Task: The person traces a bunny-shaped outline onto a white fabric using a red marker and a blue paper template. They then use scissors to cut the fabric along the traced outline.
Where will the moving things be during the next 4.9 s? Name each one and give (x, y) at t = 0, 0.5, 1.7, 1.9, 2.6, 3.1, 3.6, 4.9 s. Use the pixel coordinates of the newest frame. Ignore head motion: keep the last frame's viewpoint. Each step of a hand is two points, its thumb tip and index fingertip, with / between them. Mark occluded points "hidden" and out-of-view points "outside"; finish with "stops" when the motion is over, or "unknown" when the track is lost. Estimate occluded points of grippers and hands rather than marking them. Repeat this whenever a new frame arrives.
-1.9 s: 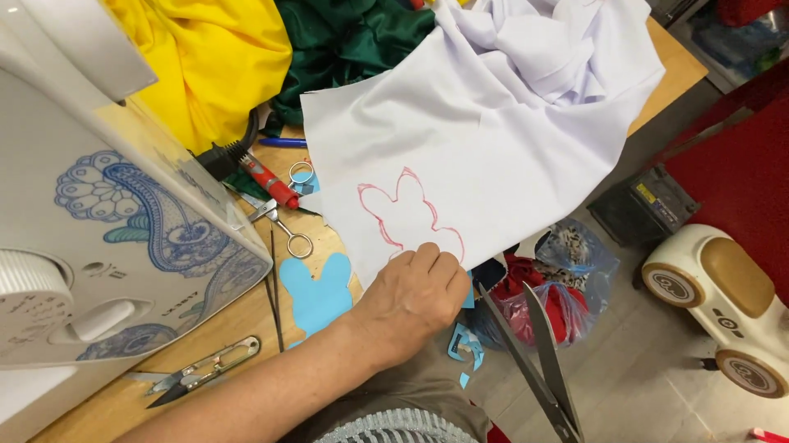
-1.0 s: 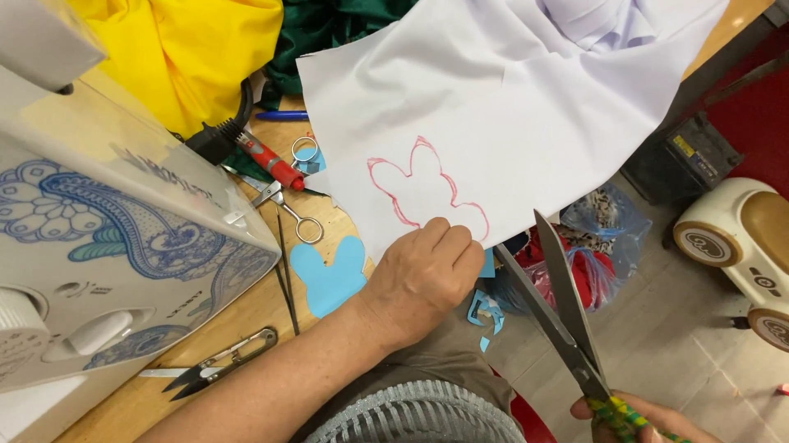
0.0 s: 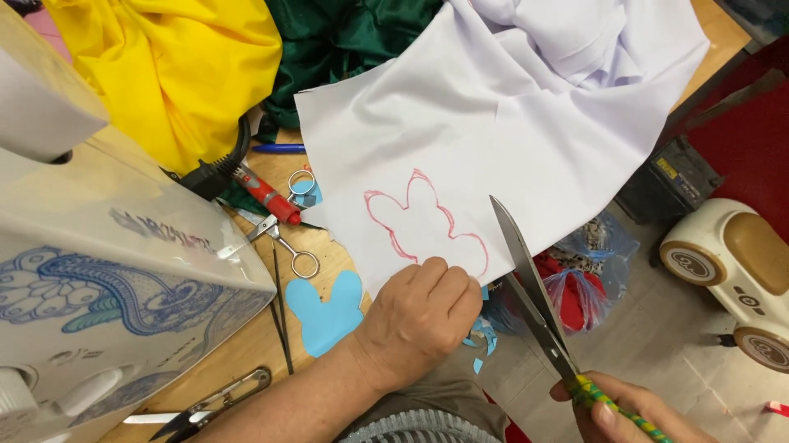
large scissors with green-yellow handles: (561, 357) (548, 344) (553, 341) (553, 339) (539, 309) (534, 297) (531, 285) (607, 198)
large white fabric: (512, 129) (510, 134) (511, 133) (512, 133) (512, 129) (515, 129) (516, 131) (514, 104)
left hand: (442, 276)/(457, 300) (443, 283)/(457, 300) (441, 283)/(456, 300) (440, 282)/(456, 298) (431, 280)/(448, 305) (438, 282)/(447, 301) (440, 276)/(448, 294) (384, 236)/(325, 179)
right hand: (592, 398)/(548, 394) (574, 380)/(538, 385) (570, 379)/(555, 384) (564, 378)/(558, 383) (568, 341)/(548, 340) (555, 332)/(547, 329) (553, 318)/(545, 319) (659, 215)/(651, 224)

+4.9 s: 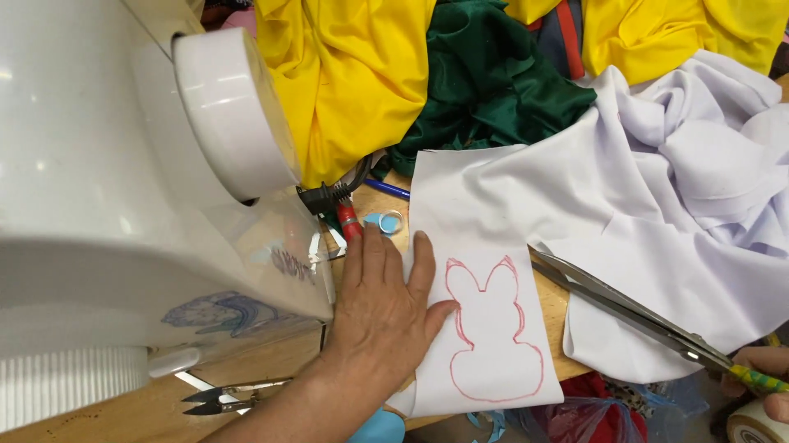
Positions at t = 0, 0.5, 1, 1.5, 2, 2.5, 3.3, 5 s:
large scissors with green-yellow handles: (694, 348) (689, 311) (683, 272) (644, 255) (642, 253) (604, 253) (573, 253) (608, 285)
left hand: (452, 305)/(420, 233) (533, 415)/(536, 317) (499, 373)/(518, 317) (491, 352)/(515, 316) stops

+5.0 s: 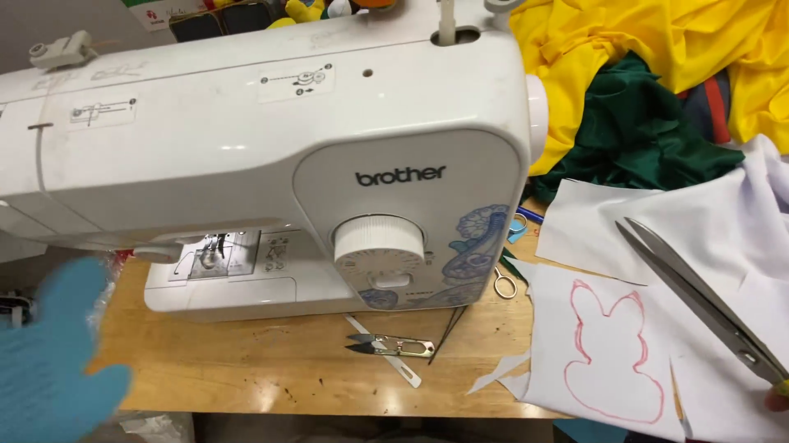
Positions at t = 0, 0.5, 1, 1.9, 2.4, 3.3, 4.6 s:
large scissors with green-yellow handles: (747, 351) (777, 405) (765, 414) outside outside outside outside
white fabric piece with red bunny outline: (608, 351) (608, 351) (608, 351) (590, 334) (582, 337) (568, 331) (562, 328)
right hand: (757, 385)/(726, 380) outside outside outside outside outside outside

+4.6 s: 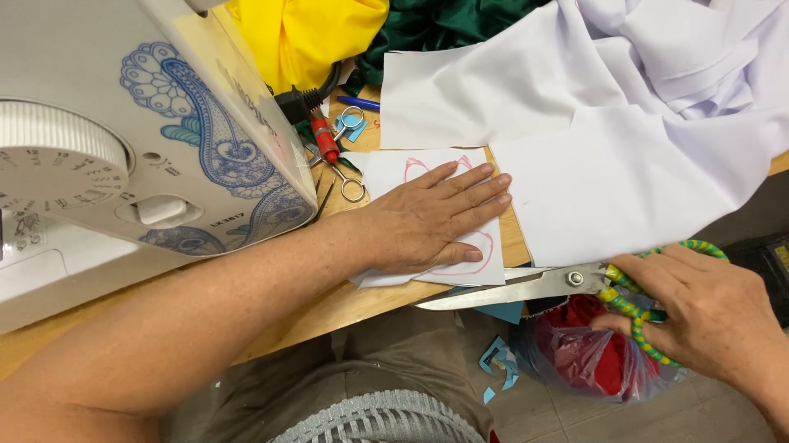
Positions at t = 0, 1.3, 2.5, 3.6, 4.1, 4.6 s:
large scissors with green-yellow handles: (576, 279) (524, 284) (641, 343) (696, 372) hidden hidden
white fabric piece with red bunny outline: (434, 219) (439, 218) (448, 220) (404, 254) (405, 254) (407, 265)
left hand: (477, 256)/(508, 200) (481, 258)/(507, 197) (488, 307)/(474, 227) (389, 366)/(373, 289) (387, 312)/(430, 271) (380, 308)/(424, 276)
right hand: (595, 324)/(618, 264) (540, 323)/(565, 268) (672, 404)/(657, 346) (720, 400)/(750, 402) unknown

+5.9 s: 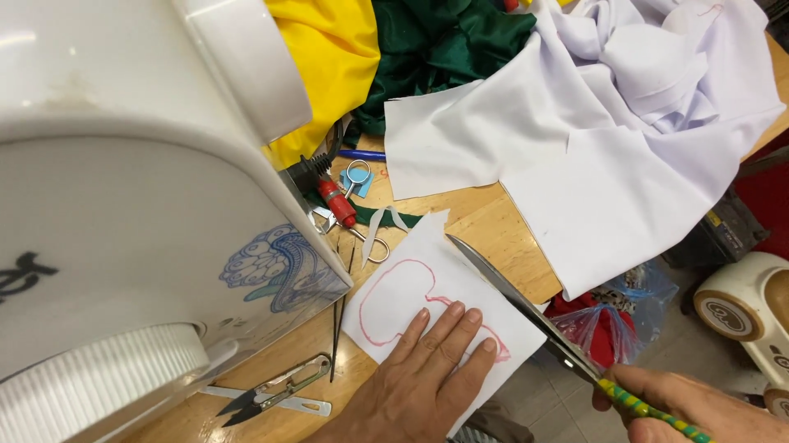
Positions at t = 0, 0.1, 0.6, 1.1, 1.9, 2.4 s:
large scissors with green-yellow handles: (576, 358) (565, 349) (613, 383) (555, 344) (594, 327) (583, 294)
white fabric piece with red bunny outline: (434, 320) (433, 320) (426, 317) (433, 325) (429, 334) (426, 335)
left hand: (471, 392)/(490, 349) (466, 379)/(489, 350) (473, 375)/(487, 351) (483, 383)/(491, 360) (480, 376)/(488, 365) (480, 376)/(487, 367)
right hand: (621, 408)/(593, 390) (615, 412)/(585, 377) (645, 427)/(641, 431) (593, 395)/(580, 389) (609, 405)/(628, 352) (581, 370)/(655, 330)

